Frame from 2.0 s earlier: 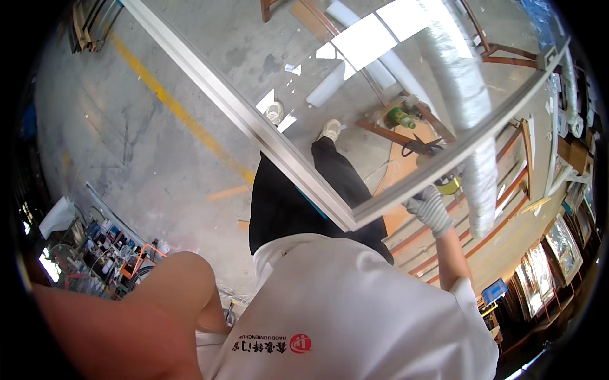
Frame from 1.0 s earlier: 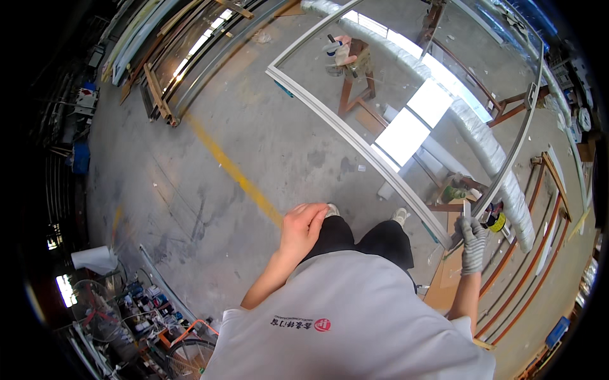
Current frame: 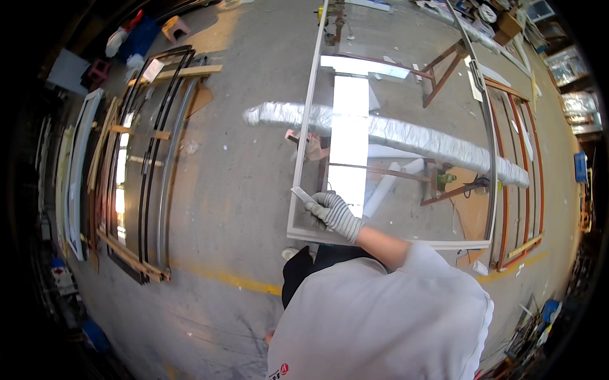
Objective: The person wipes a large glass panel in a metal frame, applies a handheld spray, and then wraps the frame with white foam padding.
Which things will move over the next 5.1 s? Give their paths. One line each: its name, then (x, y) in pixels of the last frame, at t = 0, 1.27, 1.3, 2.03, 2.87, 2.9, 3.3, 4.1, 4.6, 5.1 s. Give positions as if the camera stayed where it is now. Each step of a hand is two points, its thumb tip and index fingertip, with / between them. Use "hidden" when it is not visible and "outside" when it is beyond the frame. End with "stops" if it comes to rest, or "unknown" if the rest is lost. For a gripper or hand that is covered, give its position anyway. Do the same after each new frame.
grey cleaning cloth: hidden outside outside outside outside outside outside (380, 37) stops
spray bottle with white and blue trigger head: hidden hidden hidden hidden hidden hidden hidden (295, 154) (268, 125) (360, 44)
small flat metal scraper: (304, 196) (242, 75) (245, 71) hidden (314, 49) (312, 53) hidden hidden hidden hidden
left hand: (276, 322)/(278, 328) (163, 144)/(161, 149) (162, 142)/(160, 148) (242, 32)/(241, 34) outside outside (410, 20)/(418, 17) (348, 37)/(353, 41) (281, 105)/(303, 126) (284, 105)/(303, 119)
right hand: (309, 204)/(308, 209) (248, 74)/(252, 80) (251, 71)/(255, 77) (315, 14)/(315, 15) (305, 44)/(310, 55) (300, 51)/(303, 61) (229, 93)/(229, 97) (298, 161)/(301, 165) (251, 153)/(246, 167) (332, 86)/(352, 100)

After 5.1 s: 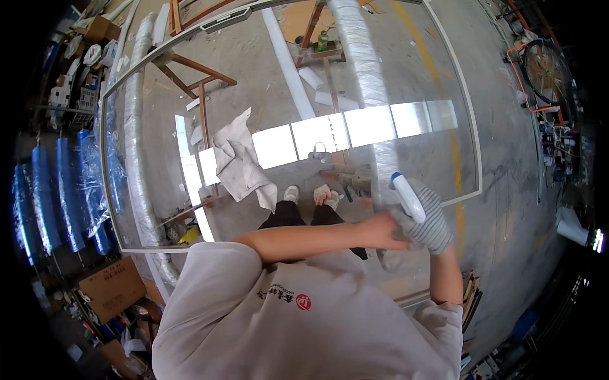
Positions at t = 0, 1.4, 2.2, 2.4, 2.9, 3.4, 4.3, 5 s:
grey cleaning cloth: (242, 163) (346, 174) (214, 75) (320, 138) (280, 96) (280, 87) (331, 181) (362, 166)
spray bottle with white and blue trigger head: (402, 204) (414, 227) (407, 223) (401, 221) (398, 226) (365, 179) (385, 195) (412, 232)
left hand: (401, 243)/(409, 219) (343, 173)/(359, 162) (222, 74)/(211, 65) (319, 143)/(325, 129) (283, 117)/(279, 95) (284, 109)/(279, 89) (326, 187)/(339, 175) (351, 168)/(364, 154)
right hand: (395, 208)/(402, 182) (408, 225)/(415, 201) (405, 220)/(412, 196) (400, 219)/(406, 196) (394, 224)/(400, 201) (356, 175)/(356, 154) (382, 183)/(387, 165) (407, 230)/(418, 211)

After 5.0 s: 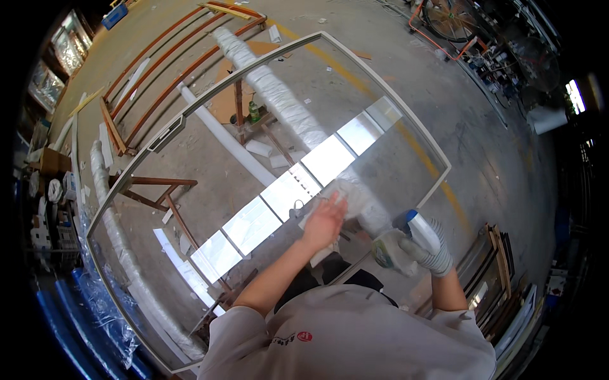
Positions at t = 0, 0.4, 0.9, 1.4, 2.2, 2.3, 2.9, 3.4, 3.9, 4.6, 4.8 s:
grey cleaning cloth: (341, 211) (281, 135) (349, 136) (391, 183) (383, 130) (371, 113) (391, 151) (376, 80) (298, 90) (329, 84) (288, 87)
spray bottle with white and blue trigger head: (407, 243) (449, 290) (465, 291) (502, 255) (499, 166) (497, 153) (464, 80) (433, 46) (390, 21) (348, 6) (351, 10)
left hand: (332, 217)/(337, 200) (293, 145)/(284, 130) (354, 142)/(350, 128) (385, 194)/(386, 181) (389, 137)/(384, 127) (381, 122)/(374, 113) (403, 155)/(394, 152) (371, 81)/(368, 76) (315, 94)/(308, 92) (323, 90)/(310, 87) (312, 90)/(301, 86)
right hand: (402, 244)/(403, 225) (447, 290)/(453, 276) (471, 285)/(473, 275) (498, 253)/(500, 244) (497, 167)/(494, 157) (495, 154)/(492, 144) (462, 83)/(455, 76) (432, 46)/(423, 41) (390, 22)/(380, 20) (350, 9)/(341, 10) (352, 11)/(343, 13)

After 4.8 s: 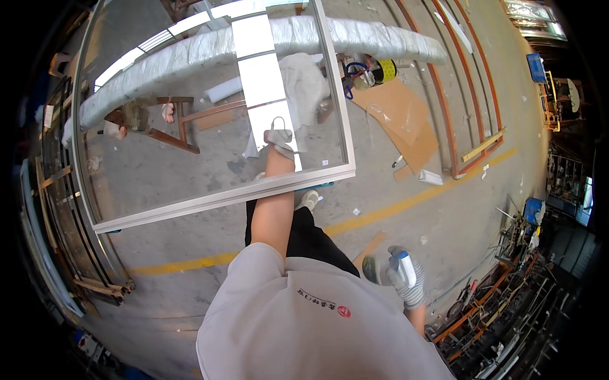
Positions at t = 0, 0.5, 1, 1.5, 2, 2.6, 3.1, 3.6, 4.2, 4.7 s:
grey cleaning cloth: (297, 95) (275, 183) (286, 209) (270, 160) (301, 161) (217, 160) (265, 163) (310, 152) (307, 157) (308, 147)
spray bottle with white and blue trigger head: (392, 269) (390, 252) (337, 229) (352, 237) (367, 247) (366, 244) (364, 246) stops
left hand: (276, 128)/(292, 116) (258, 168)/(273, 166) (276, 176)/(301, 171) (253, 143)/(279, 135) (273, 133)/(298, 141) (208, 149)/(233, 141) (229, 154)/(254, 145) (247, 137)/(273, 130) (259, 137)/(282, 142) (265, 132)/(285, 135)
right hand: (390, 270)/(394, 252) (379, 250)/(383, 231) (335, 233)/(340, 226) (346, 237)/(349, 231) (360, 248)/(364, 244) (359, 245)/(362, 237) (357, 246)/(360, 237) stops

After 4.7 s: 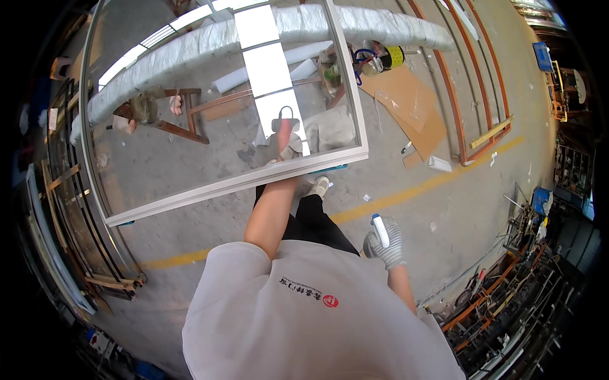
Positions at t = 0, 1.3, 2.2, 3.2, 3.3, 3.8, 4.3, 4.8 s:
grey cleaning cloth: (322, 133) (187, 217) (265, 108) (278, 138) (230, 125) (242, 96) (220, 32) (275, 41)
spray bottle with white and blue trigger head: (378, 234) (367, 221) (362, 233) (364, 226) (357, 222) (351, 225) (370, 228) (366, 233)
left hand: (279, 119)/(298, 121) (160, 213)/(170, 196) (272, 127)/(271, 109) (270, 136)/(274, 129) (207, 113)/(226, 104) (232, 104)/(235, 87) (237, 36)/(229, 14) (301, 57)/(288, 38)
right hand: (372, 234)/(374, 226) (362, 223)/(363, 212) (357, 233)/(361, 224) (362, 222)/(363, 217) (357, 216)/(361, 215) (351, 218)/(352, 212) (365, 224)/(369, 213) (359, 231)/(365, 218)

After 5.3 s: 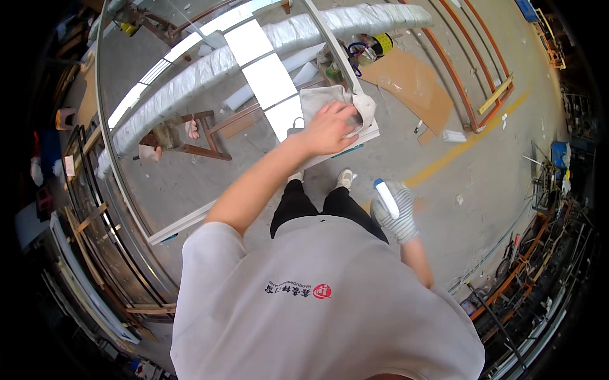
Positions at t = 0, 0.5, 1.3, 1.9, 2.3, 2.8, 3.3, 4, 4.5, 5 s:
grey cleaning cloth: (335, 107) (338, 108) (226, 157) (191, 171) (149, 190) (143, 228) (190, 225) (154, 248) (119, 253) (88, 198)
spray bottle with white and blue trigger head: (384, 201) (374, 214) (367, 193) (365, 173) (341, 180) (262, 222) (254, 249) (196, 268) (151, 194) (179, 142)
left hand: (354, 140)/(350, 133) (351, 143)/(341, 132) (228, 199)/(216, 183) (218, 171)/(193, 166) (172, 178)/(155, 183) (152, 229)/(150, 222) (178, 217)/(182, 213) (149, 252)/(148, 245) (115, 257)/(116, 252) (86, 203)/(87, 199)
right hand: (378, 203)/(381, 190) (368, 212)/(371, 198) (362, 193)/(362, 177) (361, 175)/(351, 164) (339, 181)/(326, 172) (263, 226)/(249, 214) (251, 245)/(244, 235) (193, 274)/(192, 261) (144, 183)/(151, 172) (191, 163)/(195, 158)

